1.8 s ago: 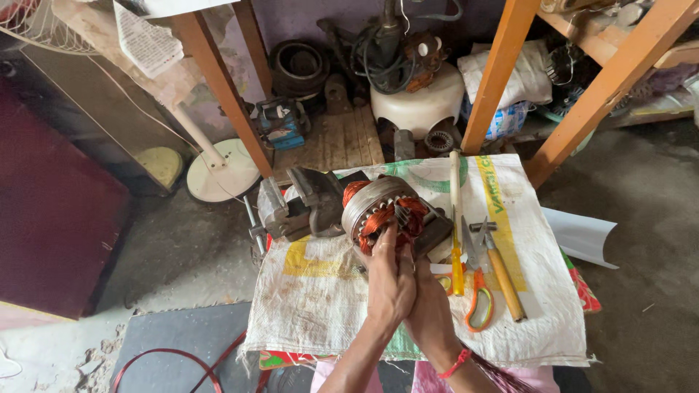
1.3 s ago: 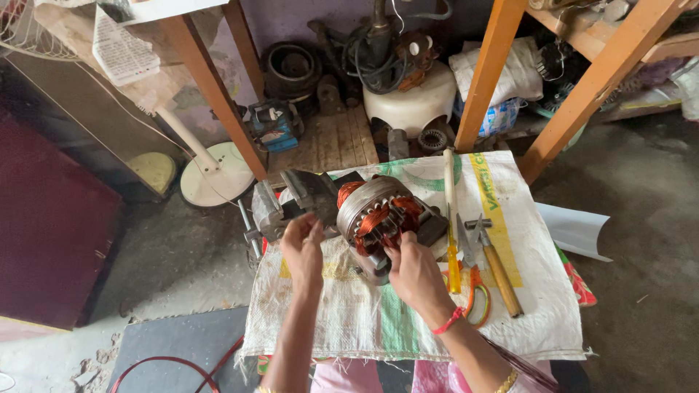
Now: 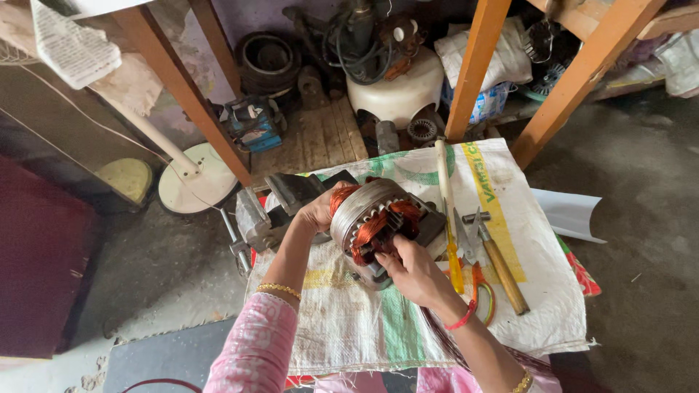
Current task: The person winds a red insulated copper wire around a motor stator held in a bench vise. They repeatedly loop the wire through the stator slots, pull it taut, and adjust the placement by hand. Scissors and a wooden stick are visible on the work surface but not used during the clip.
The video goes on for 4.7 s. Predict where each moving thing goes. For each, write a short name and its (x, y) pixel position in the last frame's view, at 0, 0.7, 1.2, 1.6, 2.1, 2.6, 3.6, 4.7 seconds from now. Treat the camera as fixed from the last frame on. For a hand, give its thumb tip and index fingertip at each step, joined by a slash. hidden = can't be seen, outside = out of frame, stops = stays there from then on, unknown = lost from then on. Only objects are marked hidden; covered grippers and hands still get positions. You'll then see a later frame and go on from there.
dark red copper wire bundle: (439, 330) (402, 313) (412, 324) (413, 327) (402, 315) (403, 312) (403, 319) (400, 317)
left hand: (359, 208)/(369, 199) (353, 209)/(362, 197) (355, 213)/(366, 193) (355, 211)/(364, 191) (354, 210)/(356, 189) (361, 212)/(365, 200) (355, 213)/(356, 202) (349, 211)/(345, 197)
right hand: (379, 254)/(387, 253) (389, 245)/(403, 255) (397, 247)/(398, 240) (392, 251)/(391, 243) (390, 245)/(388, 238) (396, 245)/(396, 240) (393, 253)/(392, 248) (394, 247)/(380, 234)

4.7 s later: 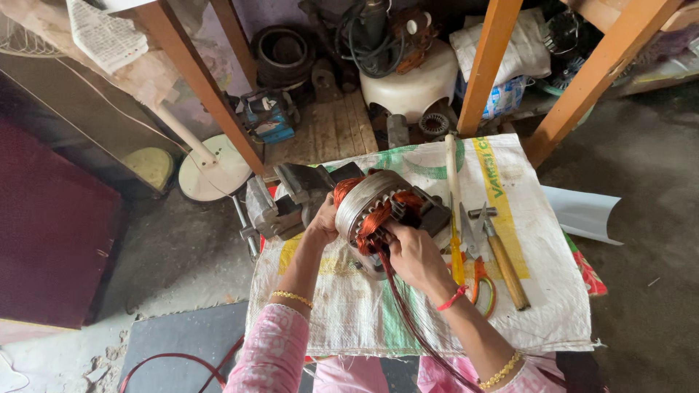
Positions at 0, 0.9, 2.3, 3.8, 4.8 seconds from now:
right hand: (397, 240)/(384, 227) (398, 236)/(392, 232) (399, 239)/(390, 228) (396, 242)/(390, 232) (400, 243)/(397, 235)

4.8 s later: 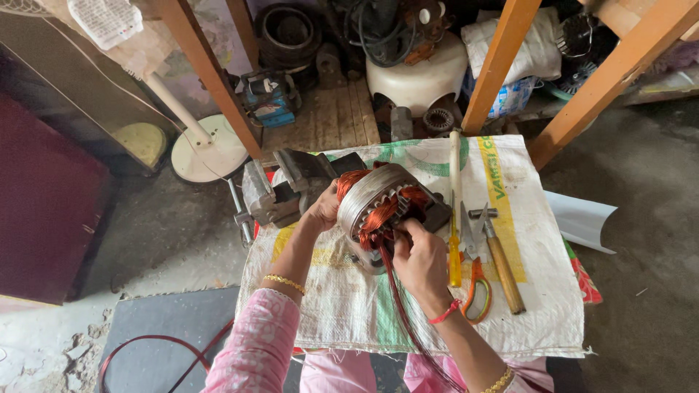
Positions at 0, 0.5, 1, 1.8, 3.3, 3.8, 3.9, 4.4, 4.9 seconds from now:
dark red copper wire bundle: (400, 308) (397, 309) (397, 306) (402, 307) (407, 312) (411, 316) stops
orange-handled scissors: (474, 254) (474, 254) (474, 254) (474, 254) (474, 254) (474, 254) (474, 254) (474, 254) (491, 244)
left hand: (358, 195)/(355, 181) (361, 196)/(358, 182) (360, 193)/(355, 180) (359, 194)/(356, 180) (357, 192)/(352, 178) (358, 196)/(354, 173) (356, 198)/(355, 172) (354, 198)/(357, 179) (322, 212)/(328, 193)
right hand: (402, 239)/(400, 231) (398, 235)/(396, 229) (403, 239)/(399, 232) (396, 243)/(392, 228) (398, 247)/(398, 239) (399, 250)/(398, 237) (402, 252)/(400, 236) (485, 257)/(492, 244) (486, 254)/(499, 230)

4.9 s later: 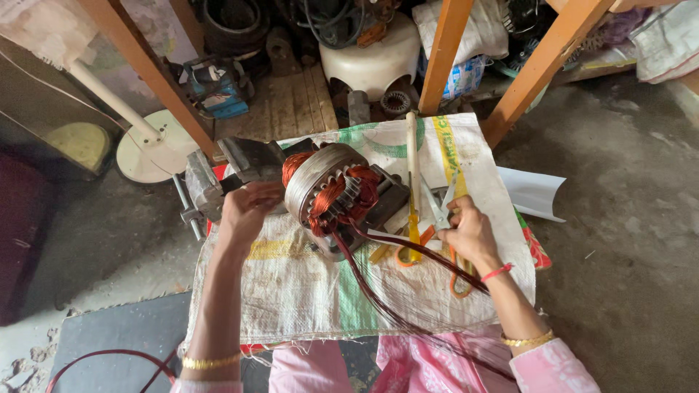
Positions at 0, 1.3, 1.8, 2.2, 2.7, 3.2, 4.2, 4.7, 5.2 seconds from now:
dark red copper wire bundle: (371, 295) (371, 295) (371, 295) (371, 295) (371, 295) (371, 295) (346, 277) (345, 281) (351, 292)
small white insulation paper strip: hidden (420, 217) (374, 253) (358, 263) (351, 273) (411, 199) hidden hidden hidden
left hand: (270, 205)/(276, 184) (323, 269)/(327, 254) (374, 252)/(375, 254) (355, 264)/(358, 266) (354, 273)/(354, 266) (275, 230)/(275, 228) (304, 187)/(313, 171) (296, 180)/(308, 174) (304, 182)/(314, 172)
right hand: (439, 234)/(451, 209) (430, 218)/(432, 211) (384, 258)/(383, 253) (375, 275)/(366, 255) (367, 278)/(357, 269) (427, 210)/(419, 203) (347, 209)/(352, 194) (341, 222)/(352, 200) (349, 226)/(345, 209)

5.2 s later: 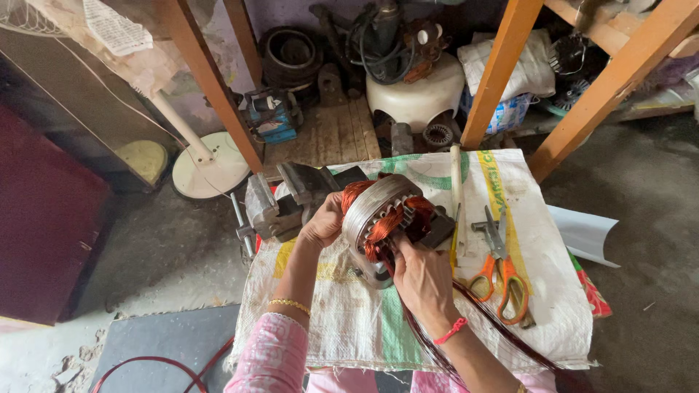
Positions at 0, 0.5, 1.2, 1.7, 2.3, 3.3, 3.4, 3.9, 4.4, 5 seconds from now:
dark red copper wire bundle: (412, 320) (423, 327) (428, 331) (421, 323) (417, 310) (429, 319) (432, 315) (420, 322) (410, 315) (412, 316)
small white insulation paper strip: hidden hidden hidden hidden hidden hidden hidden (473, 261) (463, 258) (444, 255)
left hand: (360, 208)/(369, 199) (362, 216)/(368, 198) (359, 217)/(361, 194) (356, 222)/(368, 209) (348, 203)/(362, 202) (355, 214)/(361, 209) (354, 213)/(359, 211) (352, 210)/(359, 210) (350, 208)/(362, 205) (354, 206)/(363, 203)
right hand: (402, 254)/(398, 236) (401, 260)/(401, 259) (403, 261)/(408, 269) (399, 260)/(406, 271) (407, 258)/(401, 238) (413, 261)/(406, 248) (418, 264)/(410, 248) (484, 258)/(480, 246) (466, 259)/(473, 256) (443, 254)/(441, 249)

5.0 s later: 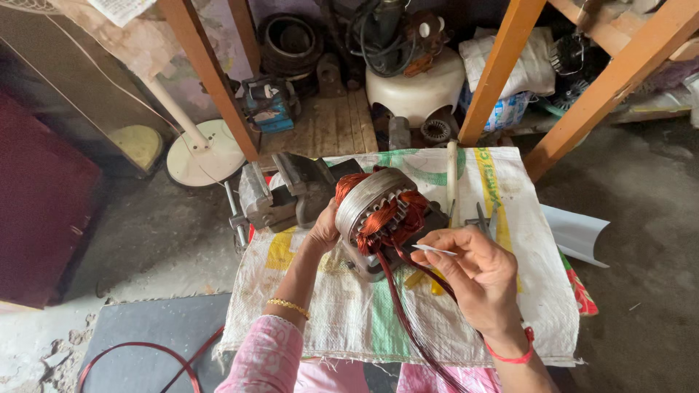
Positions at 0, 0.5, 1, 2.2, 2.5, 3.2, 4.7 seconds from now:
dark red copper wire bundle: (400, 310) (400, 301) (454, 291) (401, 308) (403, 309) (404, 305) (403, 314)
small white insulation paper strip: (434, 250) (428, 226) (352, 274) (308, 286) (306, 285) (399, 234) hidden
right hand: (433, 249)/(431, 244) (427, 232)/(426, 218) (354, 278)/(349, 269) (307, 291)/(312, 283) (308, 289)/(313, 283) (409, 235)/(408, 234) (398, 241)/(400, 231)

